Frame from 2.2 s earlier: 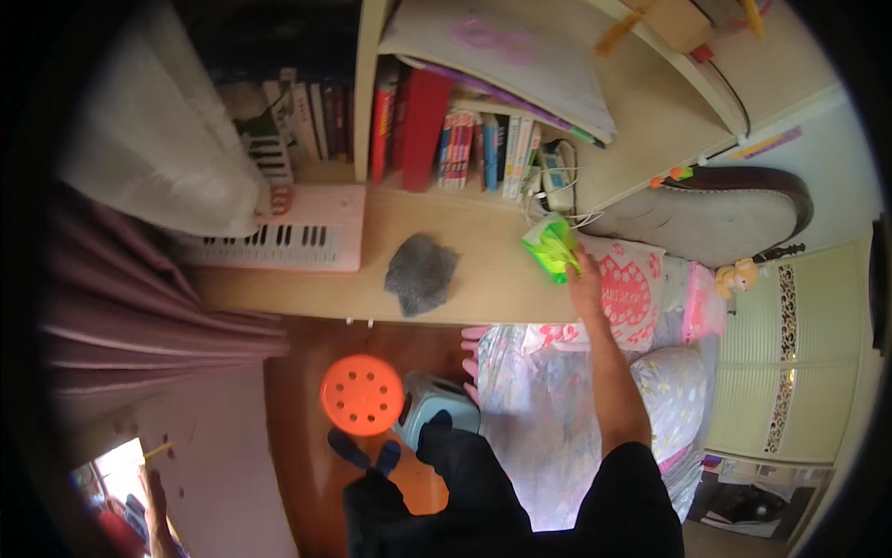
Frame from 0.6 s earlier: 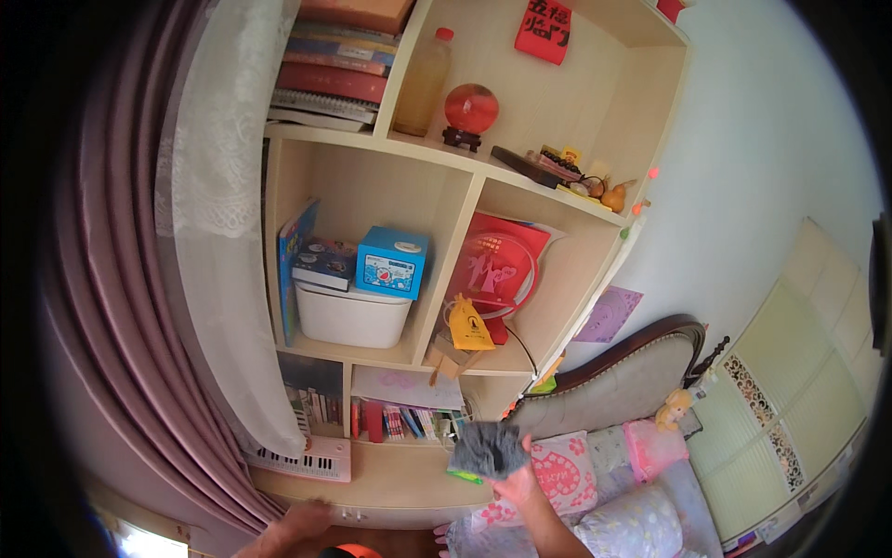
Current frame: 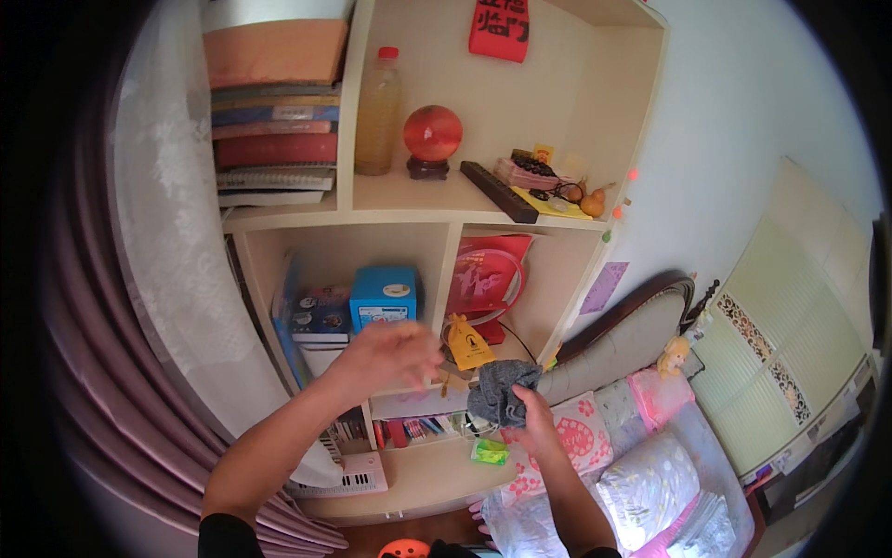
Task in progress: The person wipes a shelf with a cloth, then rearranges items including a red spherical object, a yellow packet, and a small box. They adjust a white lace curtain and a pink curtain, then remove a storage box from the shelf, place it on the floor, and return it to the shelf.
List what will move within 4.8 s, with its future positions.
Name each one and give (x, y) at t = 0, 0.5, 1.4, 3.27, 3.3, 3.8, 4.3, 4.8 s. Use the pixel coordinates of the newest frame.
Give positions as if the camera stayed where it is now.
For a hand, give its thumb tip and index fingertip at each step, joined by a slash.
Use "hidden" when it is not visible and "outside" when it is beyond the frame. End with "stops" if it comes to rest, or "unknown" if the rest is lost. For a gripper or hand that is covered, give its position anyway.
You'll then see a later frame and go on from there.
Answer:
gray cleaning cloth: (502, 392) (491, 386) (538, 301) (562, 376) (559, 371) (450, 345) (416, 375) (410, 386)
long dark wooden incense box: (499, 191) (497, 191) (479, 191) (490, 192) stops
left hand: (433, 341)/(436, 356) (521, 196)/(524, 221) (480, 198)/(485, 207) (559, 403)/(574, 358) (556, 404)/(571, 356) (443, 365)/(460, 325) (404, 395)/(416, 360) (399, 400)/(410, 367)
right hand: (514, 391)/(509, 381) (509, 379)/(499, 372) (564, 295)/(548, 284) (572, 378)/(564, 364) (570, 371)/(561, 356) (609, 236)/(608, 228) (595, 194)/(603, 194) (597, 199)/(596, 196)

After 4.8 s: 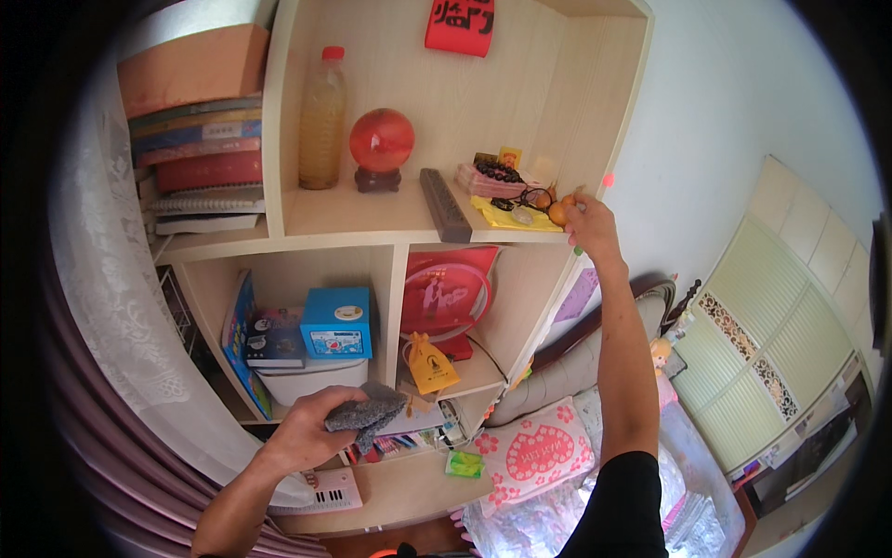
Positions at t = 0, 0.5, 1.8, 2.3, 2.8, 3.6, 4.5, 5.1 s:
gray cleaning cloth: (368, 413) (367, 412) (341, 405) (341, 412) (344, 415) (382, 507) (349, 511) (331, 517)
long dark wooden incense box: (445, 204) (445, 204) (471, 204) (473, 203) (473, 204) (463, 200) stops
yellow drawstring pouch: (431, 364) (431, 364) (431, 364) (431, 364) (431, 364) (428, 362) (468, 275) (447, 145)
left hand: (351, 434)/(361, 399) (350, 434)/(361, 399) (332, 428)/(329, 386) (332, 433)/(330, 395) (333, 433)/(333, 396) (372, 514)/(381, 492) (346, 516)/(343, 495) (329, 522)/(327, 501)
right hand: (570, 206)/(568, 203) (593, 206)/(590, 199) (493, 233)/(505, 190) (497, 233)/(510, 185) (493, 231)/(512, 181) (430, 349)/(440, 346) (494, 256)/(502, 255) (464, 135)/(469, 129)

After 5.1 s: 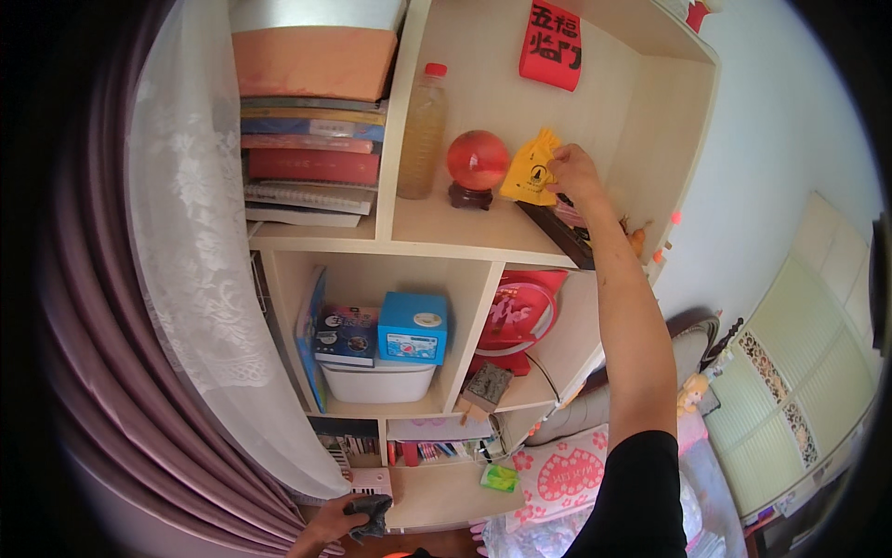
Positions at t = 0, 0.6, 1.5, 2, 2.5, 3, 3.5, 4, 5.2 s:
yellow drawstring pouch: (532, 170) (515, 176) (516, 176) (515, 175) (518, 157) (518, 157) (510, 176) stops
right hand: (547, 162)/(552, 157) (521, 171)/(517, 167) (533, 177)/(537, 178) (524, 178)/(527, 181) (491, 205)/(495, 203) (477, 196)/(480, 191) (526, 171)/(526, 172) (523, 189)/(524, 186) (521, 173)/(518, 171)

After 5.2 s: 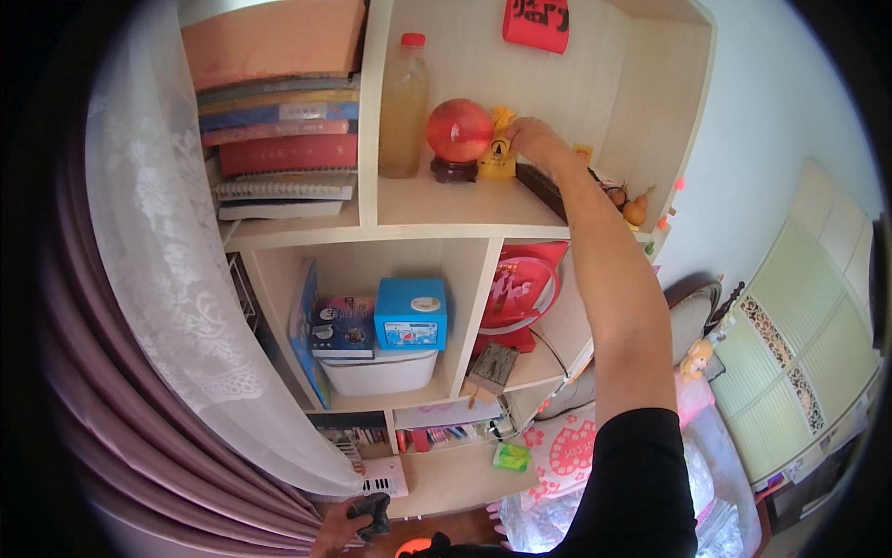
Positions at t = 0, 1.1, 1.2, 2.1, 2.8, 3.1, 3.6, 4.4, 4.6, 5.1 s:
gray cleaning cloth: (371, 515) (420, 461) (426, 439) (418, 479) (406, 509) (410, 508) (403, 511) (397, 518) (394, 518) (385, 524)
gray patterned box: (493, 367) (493, 367) (493, 367) (493, 367) (493, 363) (496, 364) (541, 359) (493, 193) (464, 195) (404, 187)
left hand: (370, 519)/(370, 504) (404, 482)/(417, 457) (397, 468)/(419, 441) (402, 492)/(417, 482) (391, 518)/(402, 510) (395, 520)/(406, 509) (387, 524)/(397, 513) (383, 526)/(393, 516) (382, 527)/(390, 517) (368, 537)/(377, 523)
right hand: (512, 143)/(509, 141) (596, 256)/(615, 213) (596, 267)/(610, 230) (541, 420)/(542, 411) (493, 392)/(500, 341) (500, 388)/(501, 344) (554, 399)/(554, 337) (505, 224)/(503, 171) (476, 218)/(473, 169) (426, 206)/(422, 157)

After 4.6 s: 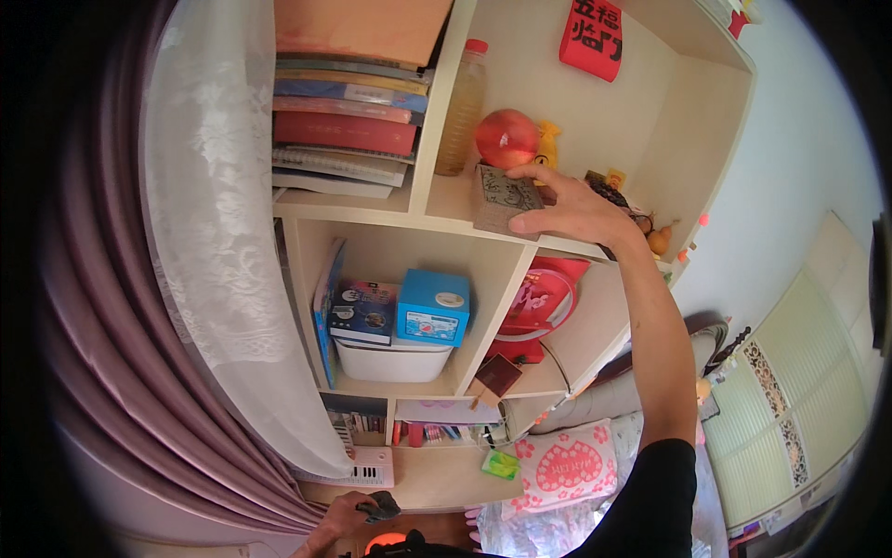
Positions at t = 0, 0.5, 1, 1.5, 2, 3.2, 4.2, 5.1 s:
gray patterned box: (507, 201) (452, 186) (455, 187) stops
red-topped wooden box with tassel: (495, 379) (495, 379) (495, 379) (495, 379) (495, 379) (526, 390) (544, 206) (526, 198)
left hand: (366, 513)/(376, 505) (351, 521)/(362, 509) (354, 526)/(363, 515) (350, 522)/(363, 511) (358, 513)/(367, 503) (353, 519)/(359, 509) (357, 519)/(365, 509) (376, 505)/(387, 495)
right hand: (517, 224)/(517, 178) (472, 206)/(470, 159) (463, 216)/(454, 159) (471, 195)/(464, 161) (525, 285)/(527, 276) (527, 415)/(539, 378) (572, 212)/(550, 187) (548, 206)/(537, 180)

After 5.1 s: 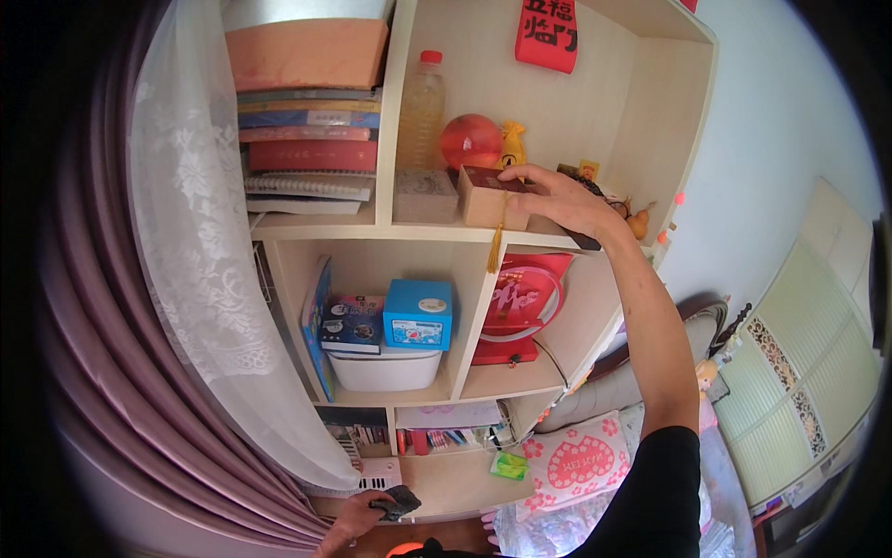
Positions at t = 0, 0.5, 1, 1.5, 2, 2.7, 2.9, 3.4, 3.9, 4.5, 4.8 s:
gray cleaning cloth: (397, 502) (376, 494) (379, 499) (383, 501) (378, 504) (362, 510) (356, 511) (371, 505) (371, 495) (339, 439) (296, 443)
long dark wooden incense box: (583, 237) (583, 237) (574, 213) hidden hidden (563, 213) stops
left hand: (382, 513)/(393, 502) (360, 505)/(370, 492) (363, 510)/(372, 499) (366, 513)/(376, 500) (362, 515)/(372, 502) (347, 517)/(352, 504) (344, 519)/(343, 504) (354, 513)/(362, 499) (357, 507)/(366, 490) (319, 467)/(332, 440) (277, 473)/(288, 443)
right hand: (513, 203)/(503, 179) (594, 229)/(598, 216) (582, 237)/(588, 224) (505, 198)/(512, 178) (502, 200)/(506, 183) (654, 233)/(648, 220) (648, 262)/(643, 254) (575, 241)/(591, 228) (579, 279)/(589, 268) (289, 155)/(302, 147) (300, 76)/(307, 58)

